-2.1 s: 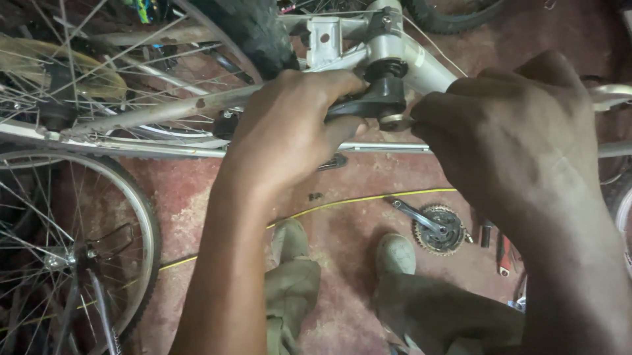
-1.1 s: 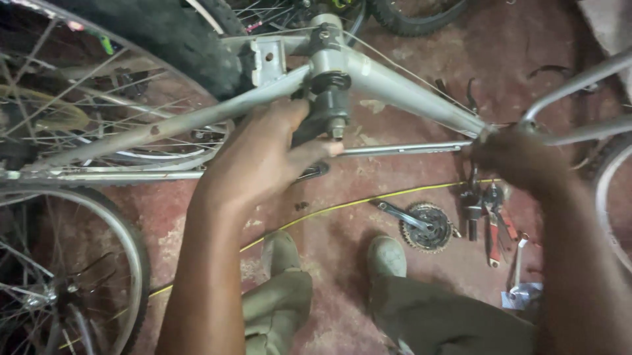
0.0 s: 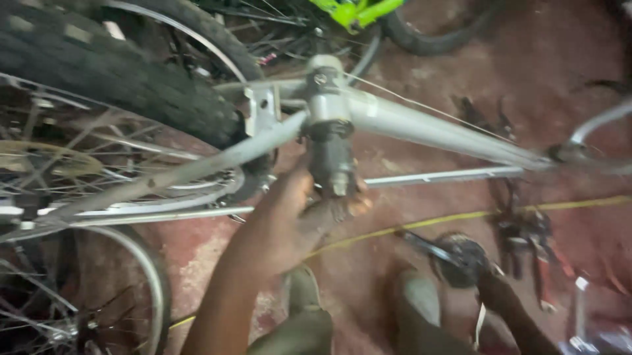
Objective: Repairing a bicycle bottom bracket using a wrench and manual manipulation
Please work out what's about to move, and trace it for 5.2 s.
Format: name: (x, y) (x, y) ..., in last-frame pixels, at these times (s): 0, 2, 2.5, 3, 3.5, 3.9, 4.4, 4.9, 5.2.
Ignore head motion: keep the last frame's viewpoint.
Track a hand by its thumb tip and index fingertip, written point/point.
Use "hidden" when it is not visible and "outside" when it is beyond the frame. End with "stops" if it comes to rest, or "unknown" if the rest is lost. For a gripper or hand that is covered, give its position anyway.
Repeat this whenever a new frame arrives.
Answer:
silver open-ended wrench: (481, 318) hidden hidden hidden (496, 198) (438, 211) (370, 227) (489, 174) (515, 187)
crank puller bolt with silver hex head: hidden hidden hidden hidden hidden hidden (363, 254) (337, 254) (346, 245)
black crank arm: (329, 168) (320, 177) (336, 182) (356, 186) (350, 184) stops
left hand: (366, 209)/(358, 179) (363, 208)/(356, 193) (358, 225)/(340, 209) (354, 236)/(344, 210) (434, 262)/(428, 260) (357, 230)/(350, 228) (342, 232)/(342, 220) (349, 236)/(360, 215) (356, 246)/(368, 204)

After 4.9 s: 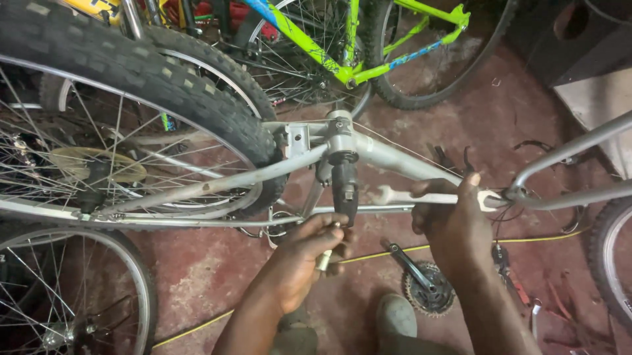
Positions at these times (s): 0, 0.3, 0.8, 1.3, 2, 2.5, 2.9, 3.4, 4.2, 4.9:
silver open-ended wrench: (436, 198) (451, 207) (404, 211) (407, 237) (406, 240) (399, 234) (400, 237) (422, 234) (367, 276) (365, 286)
crank puller bolt with silver hex head: (328, 249) (336, 241) (344, 236) (352, 227) (353, 236) (351, 233) (358, 234) (351, 228) (361, 222) (353, 228)
left hand: (338, 235)/(347, 222) (343, 240)/(353, 213) (346, 229)/(350, 210) (361, 245)/(358, 215) (351, 230)/(361, 214) (344, 222)/(350, 212) (352, 221)/(362, 206) (348, 214)/(350, 203) (361, 227)/(359, 240) (351, 231)/(357, 243)
right hand: (479, 173)/(422, 188) (483, 176)/(444, 203) (394, 217)/(383, 201) (388, 240)/(376, 235) (376, 242)/(366, 235) (373, 242)/(369, 235) (379, 251)/(383, 243) (396, 239)/(405, 248) (380, 231)/(354, 254) (375, 245)/(351, 251)

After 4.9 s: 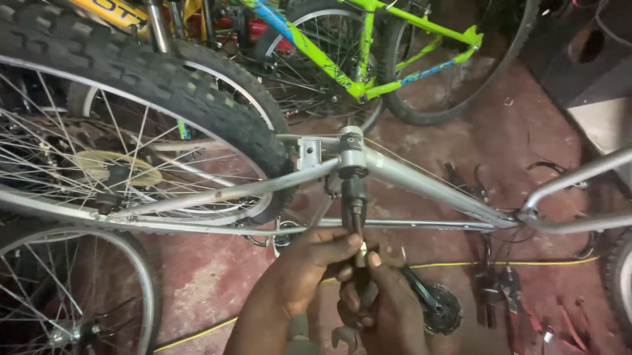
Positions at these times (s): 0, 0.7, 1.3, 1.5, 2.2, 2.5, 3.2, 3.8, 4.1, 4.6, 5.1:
silver open-ended wrench: (369, 298) (372, 296) (371, 295) (376, 291) (374, 289) (371, 295) (374, 296) (370, 296) (380, 291) (378, 289) (377, 285)
left hand: (357, 242)/(363, 255) (367, 243)/(373, 246) (367, 239)/(374, 244) (369, 235)/(378, 243) (360, 229)/(373, 241) (361, 241)/(370, 247) (366, 243)/(377, 253) (364, 241)/(377, 246) (358, 238)/(377, 249) (362, 237)/(380, 244) (366, 232)/(372, 247)
right hand: (380, 257)/(356, 262) (378, 256)/(352, 280) (376, 257)/(345, 274) (362, 265)/(348, 285) (363, 262)/(355, 290) (373, 256)/(352, 266) (380, 259)/(360, 248) (378, 256)/(359, 238) (364, 265)/(354, 265) (364, 265)/(356, 269) (361, 264)/(350, 276)

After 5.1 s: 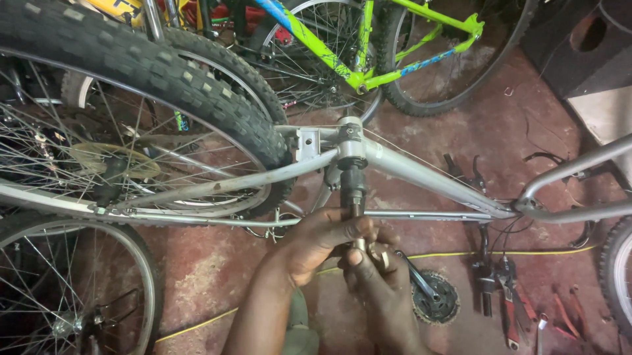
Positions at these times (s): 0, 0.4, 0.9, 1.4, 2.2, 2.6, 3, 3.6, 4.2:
silver open-ended wrench: (375, 276) (372, 283) (387, 279) (421, 262) (430, 239) (415, 232) (407, 230) (408, 220) (406, 217)
left hand: (364, 223)/(370, 238) (363, 231)/(374, 243) (362, 234)/(377, 236) (357, 234)/(370, 232) (358, 237)/(380, 240) (359, 252)/(365, 239) (357, 244)/(372, 237) (354, 238)/(360, 243) (363, 232)/(356, 237)
right hand: (359, 256)/(348, 268) (372, 251)/(350, 244) (389, 242)/(358, 255) (439, 223)/(401, 244) (442, 200)/(425, 205) (407, 216)/(400, 198) (401, 216)/(395, 202) (401, 217)/(393, 203) (397, 212)/(392, 199)

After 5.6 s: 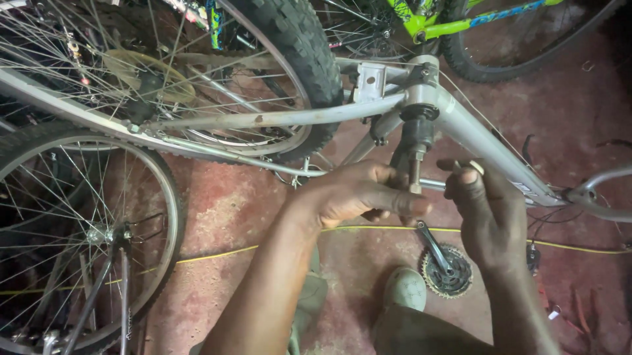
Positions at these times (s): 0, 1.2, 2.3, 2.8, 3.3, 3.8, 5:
silver open-ended wrench: (474, 182) (498, 215) (465, 192) (439, 223) (453, 222) (430, 216) (449, 214)
left hand: (419, 208)/(414, 209) (393, 181)/(388, 155) (394, 231)/(410, 103) (394, 234)/(416, 114) (394, 240)/(415, 115) (383, 211)/(413, 112) (384, 231)/(414, 117)
right hand: (466, 170)/(442, 164) (449, 218)/(435, 203) (460, 193)/(446, 189) (425, 196)/(424, 174) (426, 195)/(428, 171) (399, 202)/(433, 163) (428, 193)/(434, 164)

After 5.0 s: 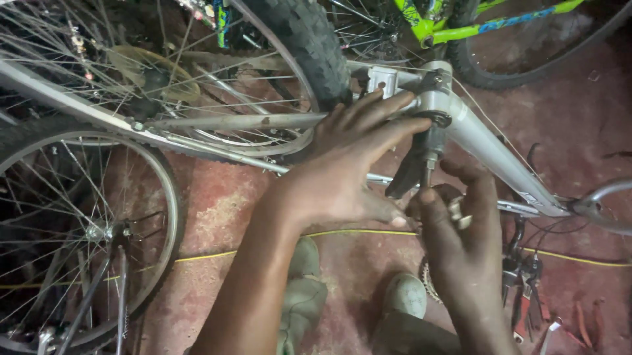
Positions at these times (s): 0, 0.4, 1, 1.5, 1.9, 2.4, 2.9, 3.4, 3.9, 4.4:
silver open-ended wrench: (457, 219) (472, 233) (522, 193) (513, 212) (520, 215) (436, 220) (517, 217) (430, 225) (517, 205) (540, 202)
left hand: (389, 235)/(423, 119) (401, 243)/(424, 115) (407, 235)/(431, 113) (405, 231)/(426, 113) (411, 229)/(429, 113) (411, 232)/(429, 114) (413, 233)/(428, 115) (411, 225)/(431, 116) (414, 197)/(388, 208) (447, 205)/(424, 214)
right hand: (436, 197)/(443, 168) (469, 186)/(460, 170) (503, 195)/(493, 177) (490, 222)/(481, 198) (476, 225)/(466, 202) (406, 216)/(391, 206) (469, 227)/(447, 201) (404, 236)/(394, 220) (494, 209)/(477, 183) (516, 203)/(509, 182)

